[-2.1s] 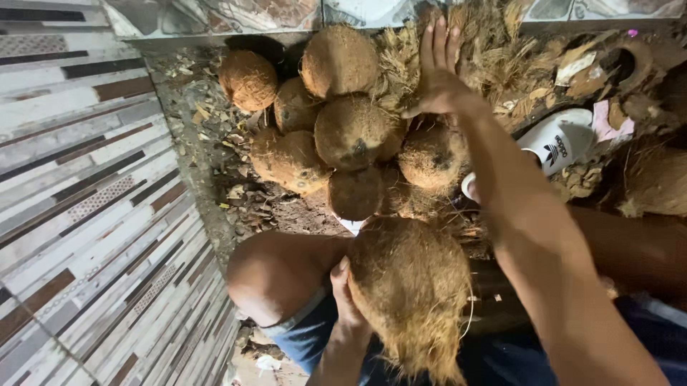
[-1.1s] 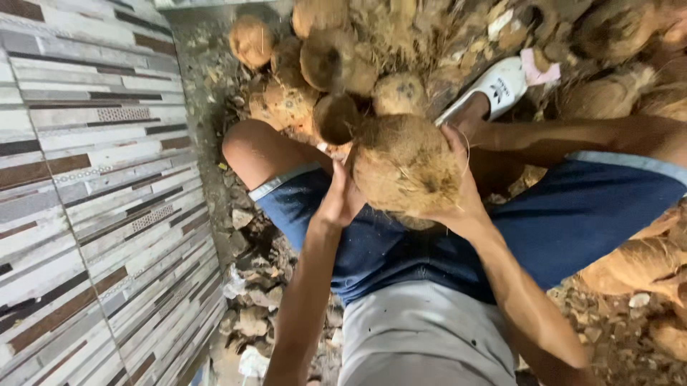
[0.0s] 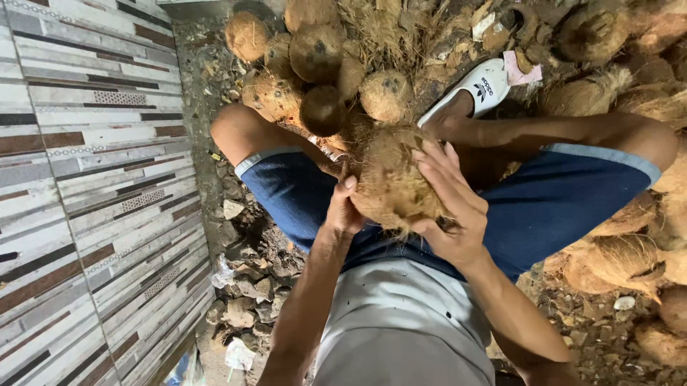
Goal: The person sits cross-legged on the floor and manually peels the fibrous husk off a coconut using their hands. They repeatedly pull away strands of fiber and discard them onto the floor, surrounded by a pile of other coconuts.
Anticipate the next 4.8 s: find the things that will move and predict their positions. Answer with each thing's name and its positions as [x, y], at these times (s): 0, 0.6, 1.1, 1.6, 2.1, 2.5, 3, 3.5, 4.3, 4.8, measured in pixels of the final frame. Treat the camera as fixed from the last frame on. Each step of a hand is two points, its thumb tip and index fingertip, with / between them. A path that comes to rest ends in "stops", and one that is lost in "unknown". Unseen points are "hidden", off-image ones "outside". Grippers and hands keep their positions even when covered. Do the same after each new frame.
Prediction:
brown fibrous coconut: [397, 177] [394, 173] [388, 162] [398, 169] [395, 157] [395, 148] [390, 150] [389, 160] [417, 152] [412, 154]
left hand: [353, 179]/[372, 153] [365, 180]/[361, 151] [352, 167]/[360, 144] [354, 170]/[374, 151] [346, 161]/[369, 143] [349, 159]/[367, 143] [350, 158]/[364, 141] [352, 160]/[359, 137] [373, 157]/[389, 138] [366, 150]/[376, 133]
right hand: [408, 235]/[422, 167] [452, 167]/[426, 175] [430, 181]/[407, 158] [465, 160]/[437, 183] [452, 186]/[444, 149] [430, 182]/[466, 159] [410, 174]/[413, 169] [435, 177]/[414, 143] [471, 163]/[439, 168] [438, 178]/[452, 165]

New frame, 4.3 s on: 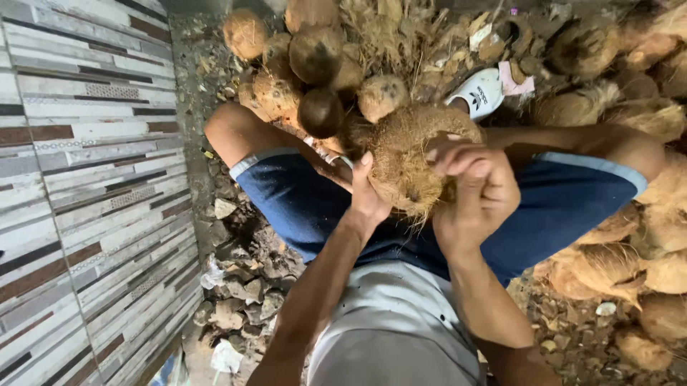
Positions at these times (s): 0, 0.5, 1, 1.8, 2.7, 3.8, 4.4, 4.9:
brown fibrous coconut: [421, 159] [414, 160] [403, 172] [407, 191] [404, 190] [407, 189] [410, 185] [412, 176]
left hand: [375, 162]/[390, 143] [368, 155]/[376, 138] [384, 128]/[376, 131] [432, 187]/[425, 166] [434, 170]/[423, 166] [422, 176]/[414, 167] [439, 181]/[436, 170] [419, 166]/[419, 170]
right hand: [479, 172]/[446, 175] [442, 185]/[455, 172] [432, 168]/[437, 203] [421, 202]/[428, 240] [419, 205]/[404, 196] [415, 212]/[408, 203] [414, 214]/[423, 229] [415, 234]/[422, 244]

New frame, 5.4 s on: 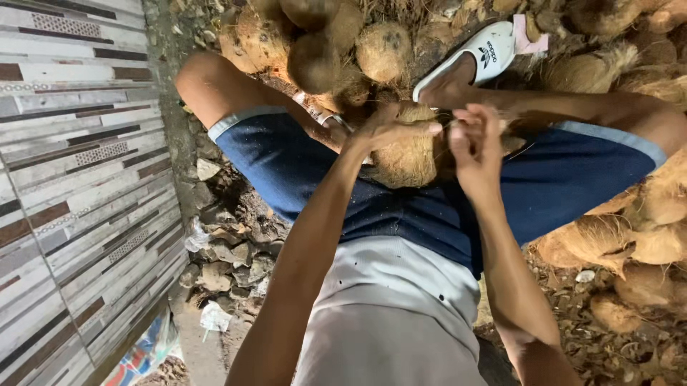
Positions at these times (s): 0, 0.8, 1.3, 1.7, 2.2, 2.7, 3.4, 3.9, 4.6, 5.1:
brown fibrous coconut: [406, 145] [401, 143] [393, 106] [399, 87] [396, 59] [394, 80] [415, 118] [432, 129] [408, 126] [426, 107]
tuft of coconut husk fiber: [468, 134] [449, 82] [442, 26] outside hidden hidden hidden hidden hidden hidden
left hand: [439, 132]/[432, 115] [402, 107]/[383, 103] [382, 80]/[389, 69] [384, 73]/[398, 65] [378, 47]/[391, 51] [371, 64]/[389, 54] [418, 70]/[397, 62] [336, 68]/[385, 89] [345, 102]/[384, 106] [380, 125]/[365, 86]
right hand: [457, 136]/[471, 111] [451, 89]/[449, 70] [433, 29]/[439, 30] outside outside outside [445, 142]/[439, 99] [503, 143]/[456, 106] [451, 185]/[485, 91] [416, 158]/[490, 91]

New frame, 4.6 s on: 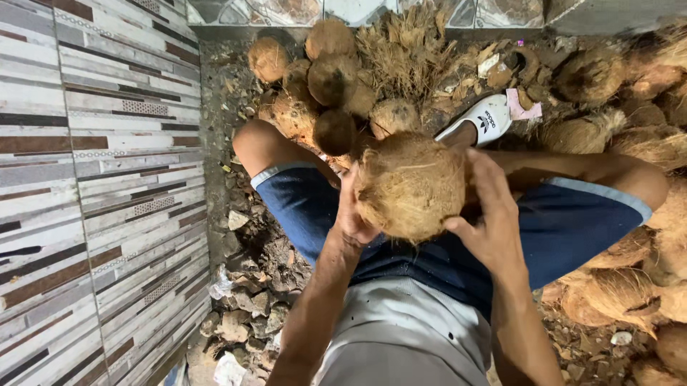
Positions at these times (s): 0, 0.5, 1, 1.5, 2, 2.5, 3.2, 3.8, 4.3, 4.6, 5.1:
brown fibrous coconut: [411, 186] [419, 172] [417, 208] [416, 193] [421, 211] [411, 206] [408, 205] [413, 199] [411, 198] [415, 195] [418, 190]
left hand: [357, 167]/[391, 168] [382, 186]/[373, 155] [343, 153]/[393, 171] [373, 176]/[380, 175] [385, 158]/[403, 159] [387, 171]/[397, 165] [391, 171]/[406, 162] [398, 166]/[410, 159] [409, 166]/[414, 159] [410, 167]/[413, 158] [402, 176]/[395, 150]
right hand: [443, 234]/[468, 159] [412, 212]/[466, 161] [435, 226]/[440, 174] [456, 218]/[445, 165] [442, 243]/[417, 205] [413, 231]/[408, 206] [422, 199]/[414, 196] [438, 189]/[428, 199] [435, 225]/[427, 212] [446, 189]/[432, 199] [468, 159]/[452, 176]

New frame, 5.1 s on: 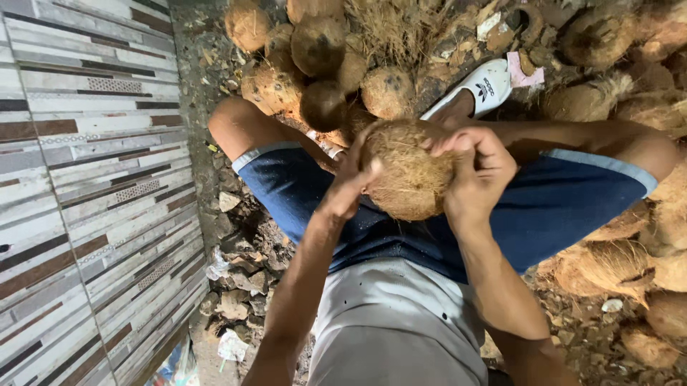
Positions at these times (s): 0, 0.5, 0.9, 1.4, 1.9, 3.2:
brown fibrous coconut: [408, 169] [409, 165] [394, 166] [396, 168] [396, 168] [391, 162]
left hand: [390, 156]/[384, 124] [372, 149]/[377, 137] [368, 153]/[367, 138] [375, 155]/[373, 138] [375, 151]/[377, 139] [358, 149]/[363, 141]
right hand: [462, 135]/[445, 155] [425, 196]/[407, 196] [399, 230]/[388, 210] [438, 169]/[419, 187] [416, 197]/[404, 190] [461, 166]/[434, 127]

